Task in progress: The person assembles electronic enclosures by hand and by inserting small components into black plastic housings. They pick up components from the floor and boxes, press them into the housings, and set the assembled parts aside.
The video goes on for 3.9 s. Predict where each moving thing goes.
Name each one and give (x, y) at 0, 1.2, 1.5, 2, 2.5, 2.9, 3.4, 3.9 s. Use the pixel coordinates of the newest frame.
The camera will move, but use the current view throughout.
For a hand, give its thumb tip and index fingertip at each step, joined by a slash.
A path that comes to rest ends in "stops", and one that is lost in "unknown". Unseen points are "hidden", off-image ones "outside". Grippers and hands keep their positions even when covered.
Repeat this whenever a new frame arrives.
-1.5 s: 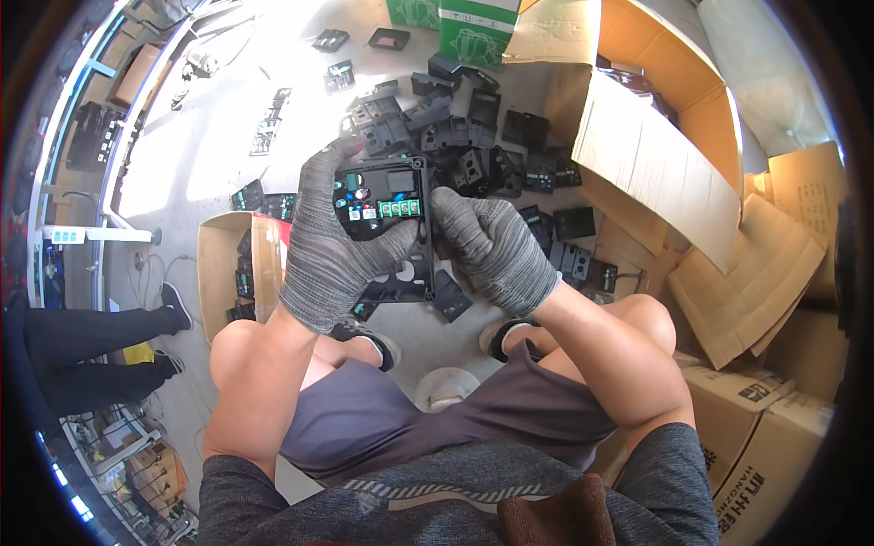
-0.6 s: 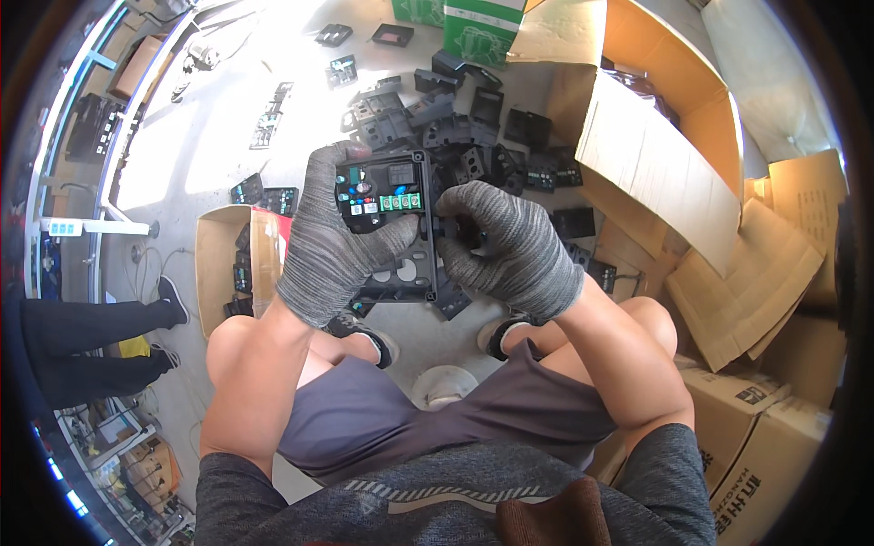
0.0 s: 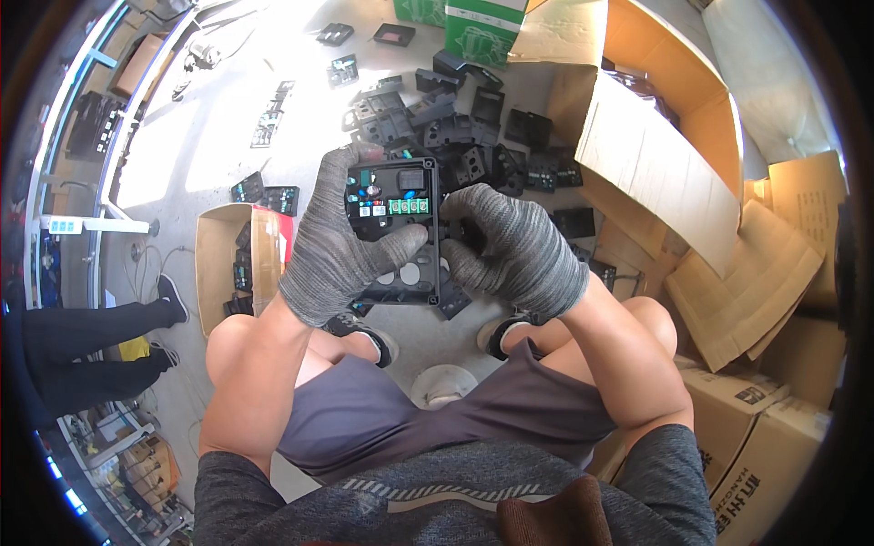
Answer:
black housing with circuit board: (392, 232) (401, 260) (375, 250) (212, 274) hidden hidden hidden hidden
black housing with circuit board: hidden hidden hidden (354, 290) (354, 290) (361, 275) (355, 257) (371, 271)
black cable gland: (453, 229) (453, 263) (412, 259) hidden hidden hidden hidden hidden
left hand: (423, 232)/(379, 155) (425, 277)/(380, 190) (390, 251)/(355, 179) (216, 262)/(201, 248) (376, 314)/(369, 279) (358, 304)/(360, 274) (318, 247)/(317, 225) (324, 278)/(315, 239)
right hand: (448, 248)/(447, 209) (446, 261)/(450, 278) (432, 259)/(424, 260) (464, 215)/(459, 210) (716, 228)/(706, 218) (602, 335)/(599, 338) (571, 321)/(575, 314) (575, 318)/(576, 316)

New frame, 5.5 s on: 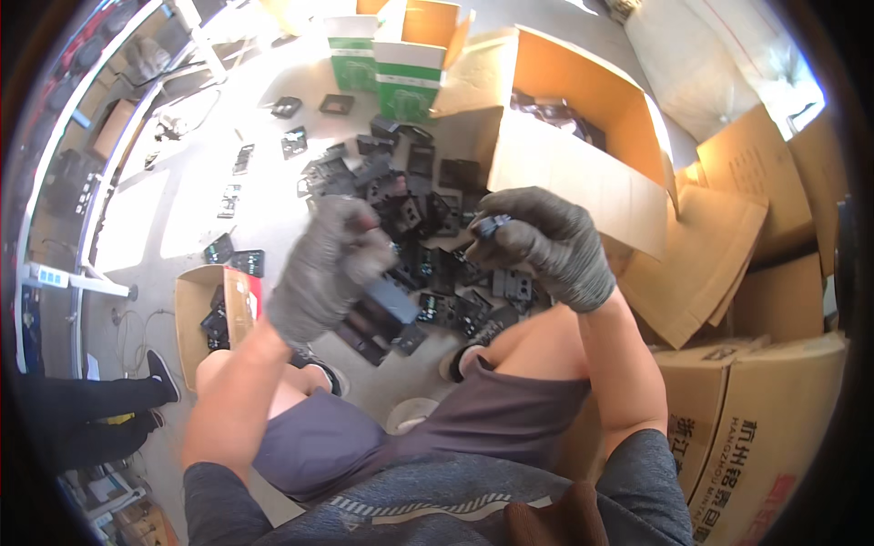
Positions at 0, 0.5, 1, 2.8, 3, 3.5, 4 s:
black housing with circuit board: (371, 314) (318, 259) (334, 246) (321, 222) (332, 228) (354, 199) (328, 204)
black cable gland: (489, 225) (363, 238) (356, 234) (268, 197) (287, 236) (292, 208) hidden
left hand: (388, 249)/(374, 217) (365, 256)/(353, 223) (355, 251)/(348, 222) (269, 204)/(278, 194) (288, 240)/(305, 220) (277, 206)/(303, 216) (299, 212)/(314, 220)
right hand: (504, 226)/(487, 201) (366, 211)/(365, 229) (371, 227)/(344, 211) (372, 244)/(376, 265) (365, 244)/(363, 262) (397, 206)/(396, 214) (396, 237)/(398, 231)

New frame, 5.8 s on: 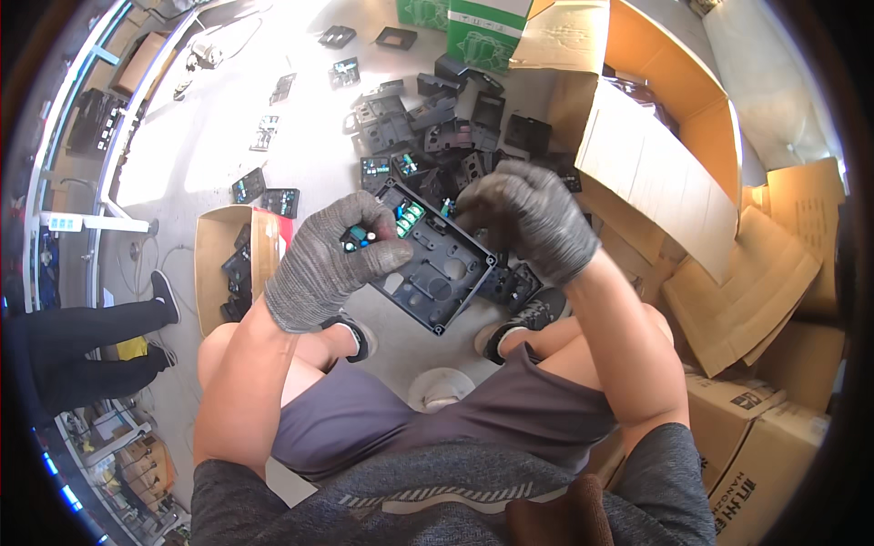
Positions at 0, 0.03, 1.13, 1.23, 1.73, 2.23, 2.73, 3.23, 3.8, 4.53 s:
black housing with circuit board: (421, 257) (419, 255) (366, 241) (367, 242) (377, 249) (378, 252) (384, 251) (382, 252) (381, 249) (385, 258)
black cable gland: hidden hidden (465, 233) (451, 241) (439, 245) (437, 248) (439, 249) (443, 251) (440, 250) (444, 259)
left hand: (410, 253)/(388, 239) (406, 253)/(384, 240) (388, 222)/(353, 173) (388, 224)/(353, 171) (403, 237)/(360, 172) (408, 250)/(361, 158) (409, 252)/(372, 181) (413, 254)/(369, 179) (408, 247)/(363, 174) (423, 277)/(370, 173)
right hand: (486, 184)/(477, 187) (476, 198)/(470, 201) (454, 241)/(486, 226) (442, 250)/(467, 225) (444, 260)/(436, 227) (432, 266)/(432, 234) (438, 265)/(435, 234) (437, 258)/(435, 228) (436, 262)/(429, 221) (436, 267)/(445, 252)

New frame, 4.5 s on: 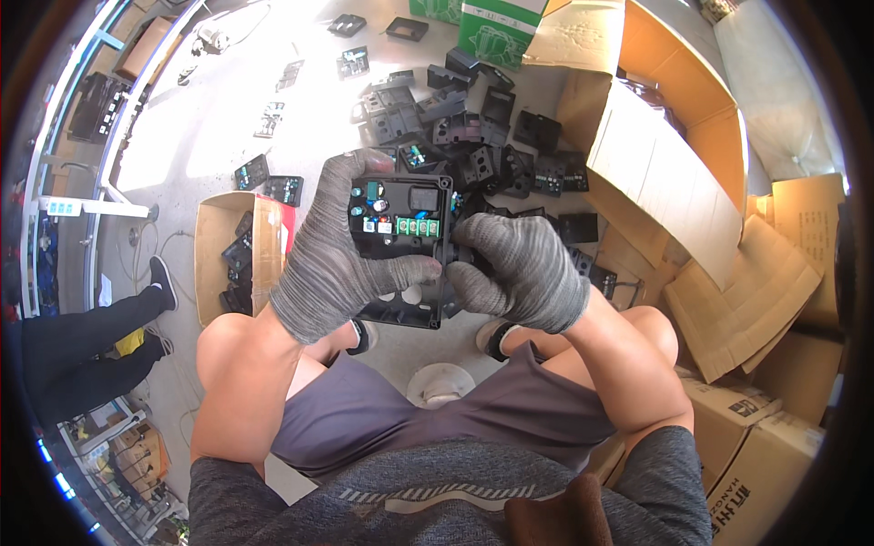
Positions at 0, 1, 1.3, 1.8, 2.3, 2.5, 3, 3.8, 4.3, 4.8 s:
black housing with circuit board: (399, 250) (411, 260) (328, 221) (209, 296) hidden hidden hidden hidden hidden hidden
black housing with circuit board: hidden hidden (390, 250) (390, 250) (390, 250) (390, 250) (393, 276) (401, 280) (431, 280) (428, 184)
black cable gland: (459, 254) (459, 265) (379, 233) hidden hidden hidden hidden hidden hidden hidden
black plastic cover: hidden hidden hidden hidden hidden hidden (396, 253) (698, 127) hidden hidden
black plastic cover: hidden hidden hidden hidden hidden hidden hidden (407, 280) (420, 251) hidden
left hand: (437, 271)/(386, 162) (433, 279)/(392, 187) (341, 221)/(304, 155) (207, 277)/(196, 273) (347, 240)/(344, 221) (386, 254)/(371, 248) (384, 254)/(400, 259) (395, 270)/(401, 275) (425, 235)/(451, 253) (403, 178)/(406, 146)
right hand: (450, 261)/(460, 246) (453, 269)/(457, 274) (440, 264)/(428, 251) (456, 283)/(454, 270) (412, 287)/(424, 273) (405, 259)/(421, 247) (390, 265)/(415, 234) (700, 127)/(680, 126) (452, 245)/(447, 232) (656, 197)/(638, 190)

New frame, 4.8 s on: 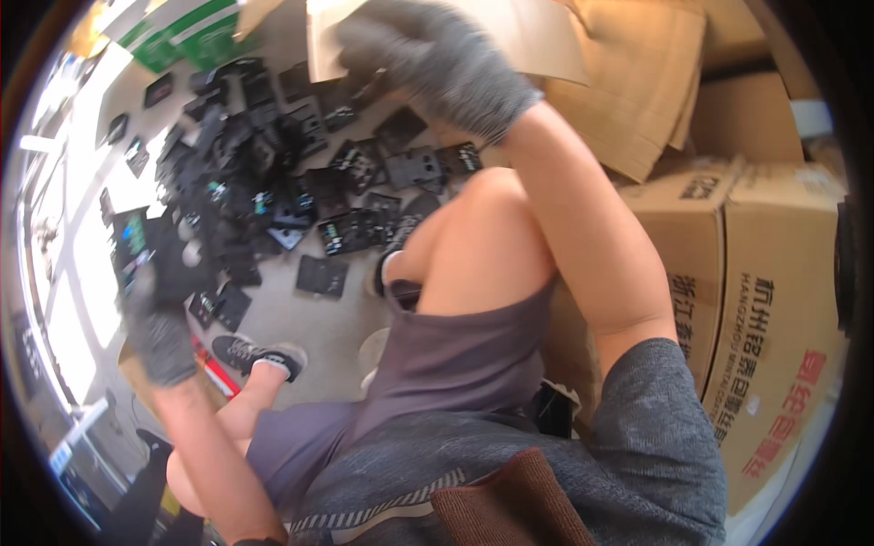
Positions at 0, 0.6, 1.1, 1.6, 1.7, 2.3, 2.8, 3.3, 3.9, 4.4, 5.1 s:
black housing with circuit board: (153, 253) (135, 291) (161, 296) (162, 320) (164, 324) (190, 391) (176, 363) (179, 358) (186, 352) (198, 368) (178, 355)
black cable gland: hidden hidden hidden (466, 128) (422, 90) (184, 259) (177, 263) (182, 269) hidden hidden (182, 272)
left hand: (144, 261)/(147, 224) (108, 286)/(92, 261) (139, 289)/(116, 257) (130, 297)/(131, 250) (137, 289)/(147, 245) (188, 264)/(191, 247) (188, 276)/(167, 256) (196, 277)/(179, 257) (206, 283)/(190, 260) (221, 290)/(203, 256) (198, 282)/(171, 258)
right hand: (346, 56)/(345, 64) (484, 197)/(490, 192) (470, 206)/(475, 206) (482, 121)/(476, 111) (444, 89)/(421, 80) (167, 241)/(185, 244) (166, 241)/(183, 259) (174, 253)/(193, 268) (171, 252)/(185, 267) (160, 306)/(155, 255) (162, 290)/(165, 281)

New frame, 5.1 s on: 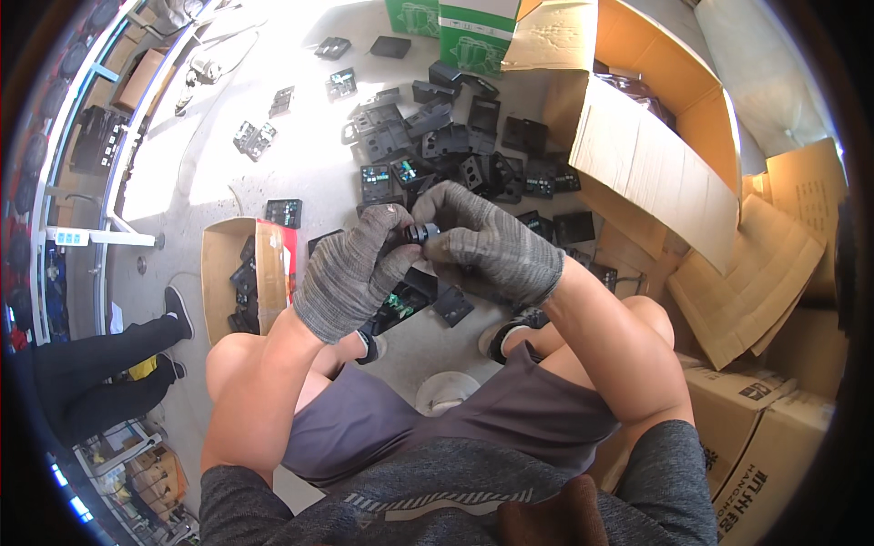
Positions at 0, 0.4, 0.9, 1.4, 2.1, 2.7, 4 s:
black housing with circuit board: (396, 298) (397, 298) (397, 297) (396, 295) (387, 266) (396, 257) (367, 242)
black cable gland: (421, 233) (419, 234) (415, 231) (408, 229) (441, 229) (433, 246) (443, 231)
left hand: (413, 248)/(402, 211) (415, 248)/(404, 212) (413, 245)/(403, 210) (409, 241)/(395, 210) (387, 200)/(377, 203) (393, 211)/(374, 198) (387, 226)/(347, 184)
right hand: (418, 238)/(407, 229) (429, 213)/(421, 232) (429, 207)/(424, 227) (424, 206)/(418, 224) (451, 226)/(443, 212) (439, 252)/(431, 235) (447, 223)/(437, 217)

